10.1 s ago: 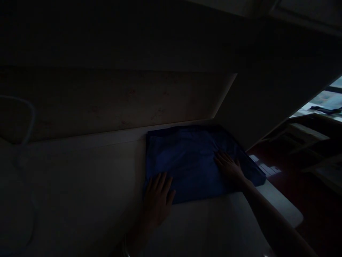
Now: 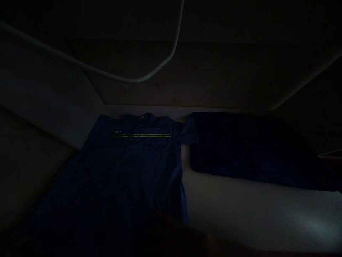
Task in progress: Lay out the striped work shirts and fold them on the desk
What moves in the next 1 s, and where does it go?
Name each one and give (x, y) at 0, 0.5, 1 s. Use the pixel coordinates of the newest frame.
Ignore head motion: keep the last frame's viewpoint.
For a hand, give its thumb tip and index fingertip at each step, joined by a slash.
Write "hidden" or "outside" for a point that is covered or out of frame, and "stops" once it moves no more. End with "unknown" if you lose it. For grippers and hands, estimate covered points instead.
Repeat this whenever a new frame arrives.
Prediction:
right hand: outside (236, 141)/(238, 139) (252, 139)/(248, 140)

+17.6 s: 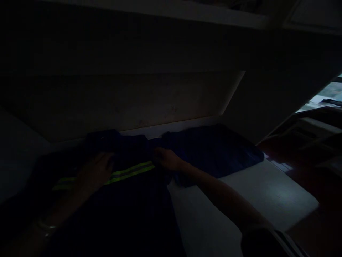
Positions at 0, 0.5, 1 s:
blue work shirt with wide reflective stripe: (102, 203) (108, 195) (108, 195)
left hand: (113, 163)/(114, 156) (186, 162)/(181, 165) (186, 156)/(187, 157)
right hand: (156, 157)/(152, 150) (228, 142)/(230, 143) (226, 142)/(226, 142)

